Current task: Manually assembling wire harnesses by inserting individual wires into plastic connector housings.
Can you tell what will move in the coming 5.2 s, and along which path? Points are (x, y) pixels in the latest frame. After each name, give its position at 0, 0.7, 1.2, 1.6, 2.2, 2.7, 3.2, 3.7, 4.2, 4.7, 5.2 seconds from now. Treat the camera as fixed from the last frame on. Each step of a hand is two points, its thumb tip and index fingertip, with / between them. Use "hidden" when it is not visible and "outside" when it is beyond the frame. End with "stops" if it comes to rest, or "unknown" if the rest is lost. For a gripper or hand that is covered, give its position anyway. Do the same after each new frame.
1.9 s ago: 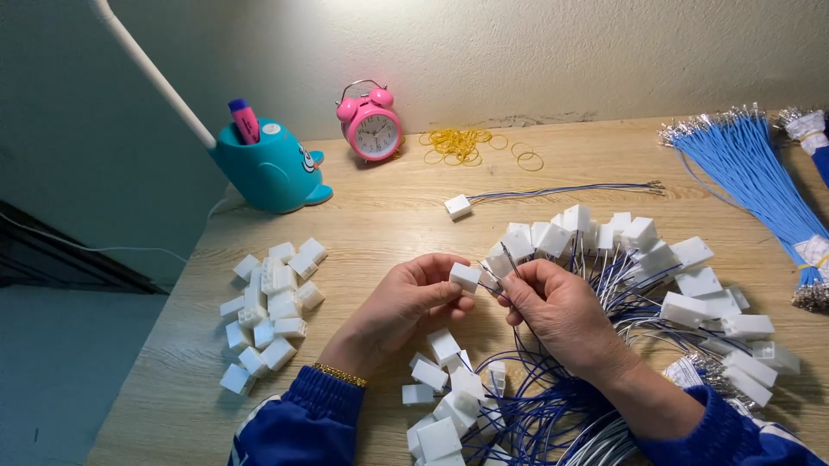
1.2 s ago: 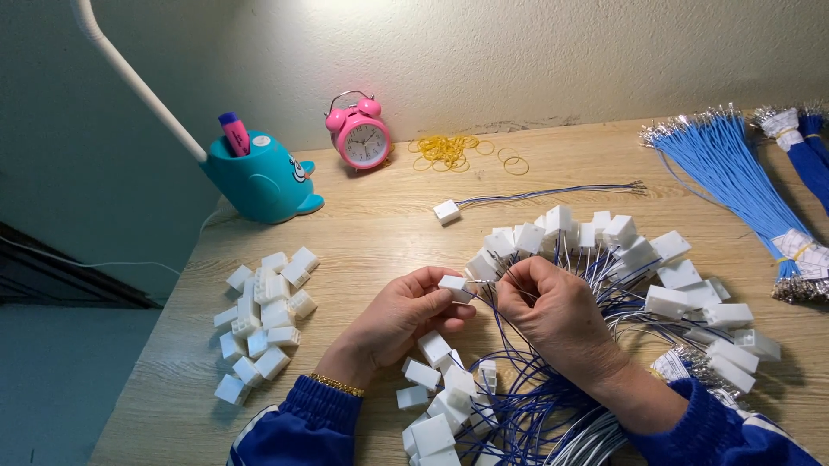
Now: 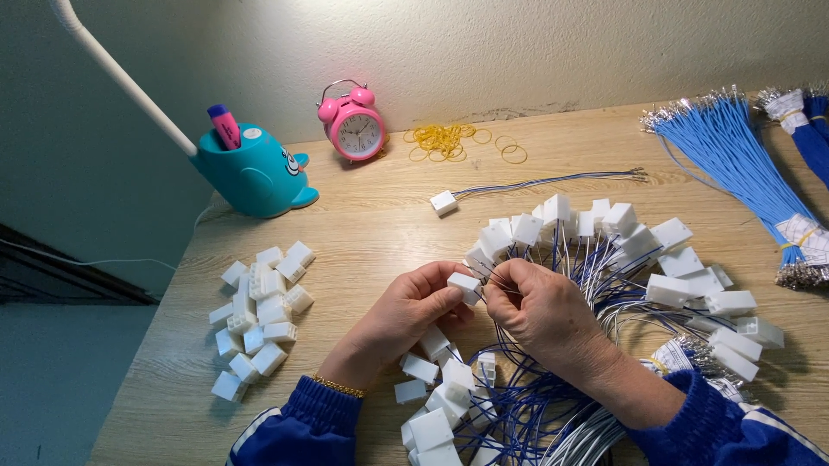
white plastic connector housing: (464, 287) (463, 274) (466, 270) stops
few gray wires with metal terminals: (491, 272) (494, 249) (468, 282) (466, 283) (482, 280) (472, 285) (478, 273) stops
left hand: (460, 292)/(473, 276) (463, 277)/(466, 269) (453, 283)/(456, 265) (450, 272)/(451, 275) (450, 275)/(452, 274) (455, 277)/(460, 271) (457, 300)/(461, 293) (465, 342)/(447, 364) (483, 388)/(455, 390) (477, 391)/(454, 388) (470, 410)/(477, 425)
right hand: (489, 288)/(495, 292) (495, 272)/(488, 267) (474, 298)/(464, 300) (476, 292)/(466, 294) (488, 272)/(486, 289) (473, 289)/(475, 289) (489, 271)/(490, 288) (491, 276)/(492, 289) stops

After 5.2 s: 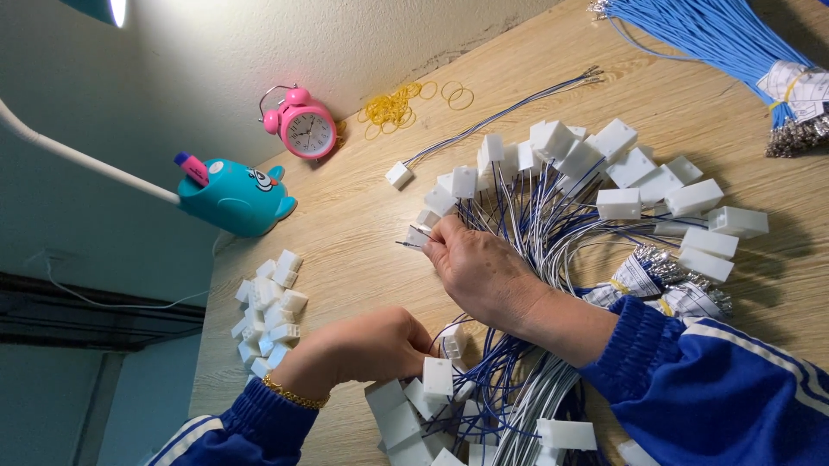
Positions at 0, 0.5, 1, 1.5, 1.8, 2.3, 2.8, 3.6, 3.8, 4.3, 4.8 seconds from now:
white plastic connector housing: hidden hidden hidden (384, 274) (401, 269) (404, 264) (406, 262) (413, 264) (414, 263) (417, 266) (426, 270)
few gray wires with metal terminals: (418, 241) (419, 243) (419, 243) (419, 240) (418, 245) (415, 266) (425, 258) (425, 258) (421, 258) (425, 259) (427, 246)
left hand: (425, 373)/(441, 384) (414, 363)/(406, 384) (405, 316)/(406, 326) (399, 302)/(400, 274) (388, 286)/(404, 246) (378, 271)/(395, 239) (382, 271)/(397, 238) (391, 270)/(402, 242) (393, 271)/(404, 243) (396, 273)/(407, 250) (409, 277)/(419, 250)
right hand: (425, 244)/(436, 251) (424, 246)/(436, 250) (425, 248)/(438, 253) (422, 244)/(431, 261) (425, 253)/(433, 267) (421, 270)/(439, 279) (431, 263)/(442, 275) (431, 263)/(444, 274) (428, 263)/(438, 277) (432, 265)/(441, 275) (428, 266)/(434, 274)

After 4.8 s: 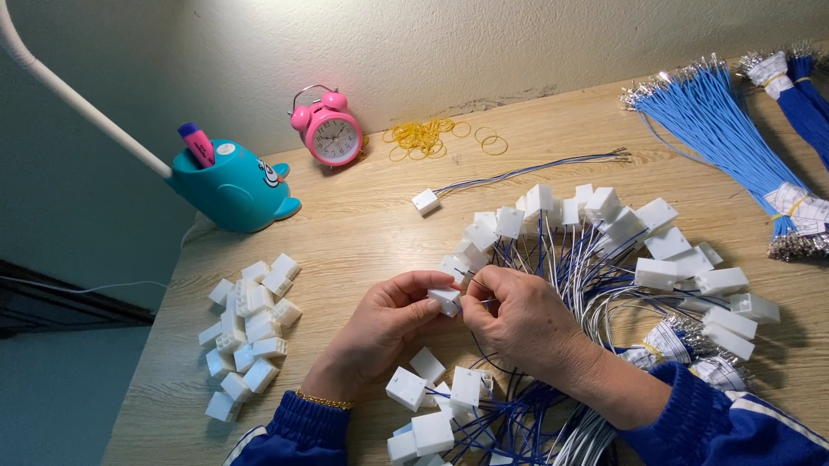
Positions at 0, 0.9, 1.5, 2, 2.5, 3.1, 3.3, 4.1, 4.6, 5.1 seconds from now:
white plastic connector housing: (444, 302) (437, 290) (454, 290) (465, 282) stops
few gray wires with metal terminals: (469, 278) (460, 273) (465, 275) (470, 269) (472, 270) (471, 274) (468, 278) (454, 292) (461, 299) (461, 297)
left hand: (440, 306)/(452, 280) (438, 293)/(444, 271) (463, 312)/(428, 306) (482, 382)/(464, 382) (481, 356)/(474, 350) (464, 315)/(476, 296) (450, 309)/(445, 285) (423, 288)/(442, 271) stops
right hand: (468, 298)/(471, 308) (462, 281)/(464, 285) (470, 291)/(480, 291) (478, 280)/(484, 288) (479, 283)/(487, 290) (478, 283)/(481, 286) (473, 291)/(478, 290) (467, 297)/(462, 298) (471, 302)/(474, 311) (476, 304)/(477, 314)

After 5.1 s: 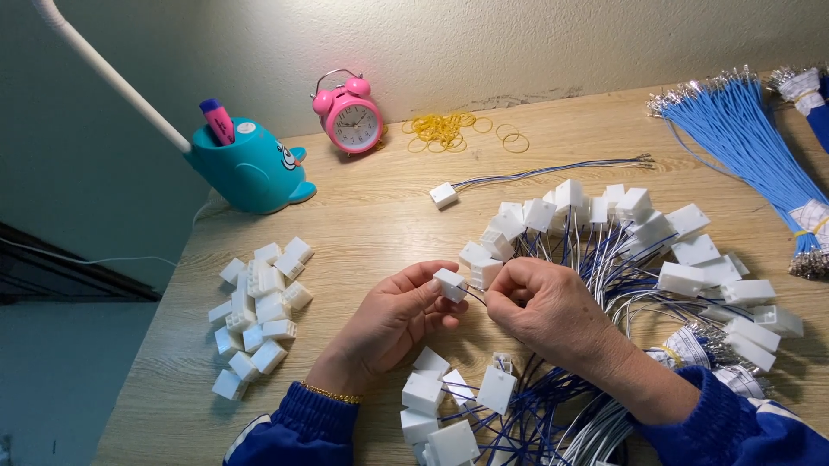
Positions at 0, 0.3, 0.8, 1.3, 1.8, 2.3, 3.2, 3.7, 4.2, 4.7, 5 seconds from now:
white plastic connector housing: (449, 285) (456, 285) (462, 291) (463, 292) (464, 294) (458, 288) (458, 276) (448, 316) stops
left hand: (437, 281)/(457, 266) (443, 286)/(461, 268) (451, 290)/(465, 272) (452, 290)/(467, 271) (454, 290)/(469, 272) (451, 285)/(466, 265) (466, 287)/(464, 263) (464, 305)/(473, 287) (502, 383)/(515, 368) (478, 358)/(502, 351) (473, 353)/(506, 353)
right hand: (492, 298)/(493, 307) (490, 300)/(493, 310) (486, 293)/(485, 304) (485, 292)/(484, 303) (482, 293)/(485, 304) (484, 295)/(488, 302) (545, 242)/(568, 218) (656, 422)/(640, 402) outside outside/(606, 460) outside

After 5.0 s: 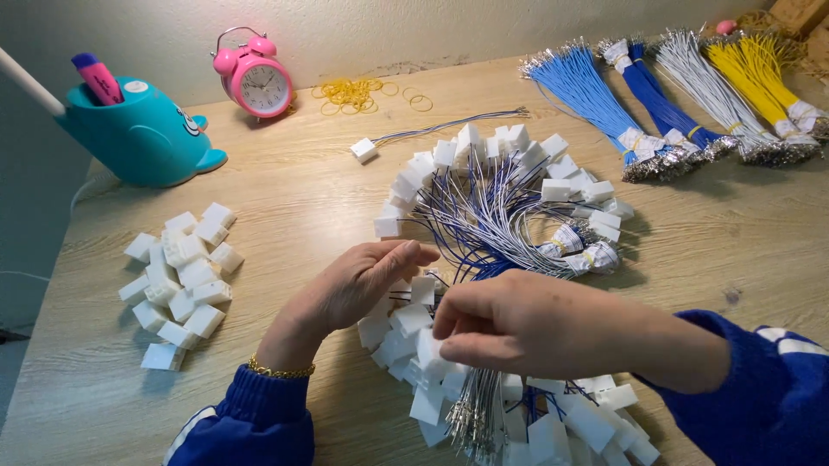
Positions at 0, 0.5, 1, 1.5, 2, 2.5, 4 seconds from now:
bunch of gray wires with metal terminals: (479, 395) (485, 365) (550, 263) (416, 199) (423, 207) (424, 201) (452, 171)
left hand: (415, 247)/(439, 255) (422, 248)/(439, 266) (423, 246)/(438, 258) (399, 226)/(428, 238) (394, 235)/(403, 226) (404, 241)/(412, 242) (448, 253)/(453, 232)
right hand: (448, 353)/(449, 352) (513, 337)/(486, 332) (526, 297)/(523, 292) (422, 211)/(436, 241) (412, 232)/(425, 252) (423, 228)/(428, 241) (434, 201)/(451, 215)

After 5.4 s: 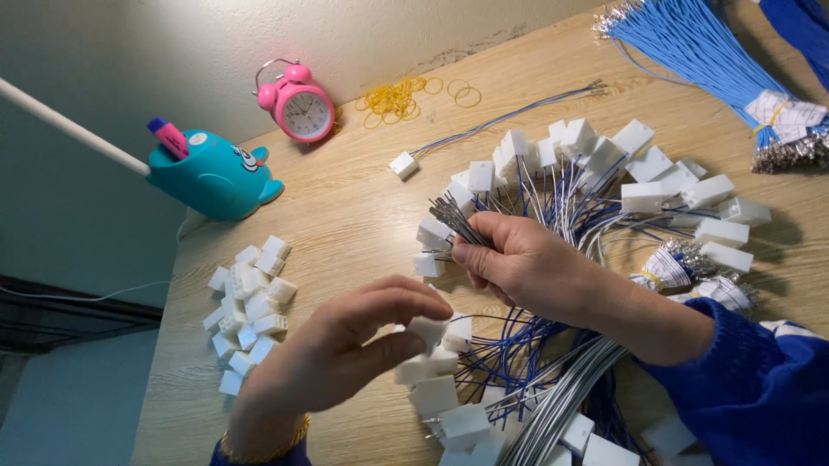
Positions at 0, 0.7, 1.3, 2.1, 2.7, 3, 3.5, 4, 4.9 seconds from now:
white plastic connector housing: (426, 333) (426, 258) (430, 260) (435, 261) (440, 262) (437, 260) (441, 265) (437, 257) (420, 262)
bunch of gray wires with metal terminals: (459, 223) (480, 210) (478, 220) (476, 221) (470, 229) (465, 231) (463, 235) (459, 229) (458, 219)
left hand: (424, 337)/(449, 318) (414, 270)/(425, 240) (413, 269)/(423, 247) (418, 271)/(431, 248) (427, 277)/(434, 251) (427, 276)/(432, 251) (434, 277)/(438, 255) (429, 271)/(435, 248) (461, 341)/(469, 304)
right hand: (452, 249)/(470, 266) (468, 248)/(483, 263) (474, 263)/(491, 278) (471, 260)/(489, 276) (464, 264)/(493, 281) (459, 260)/(491, 279) (457, 262)/(501, 278) (461, 256)/(502, 276) (453, 241)/(465, 271)

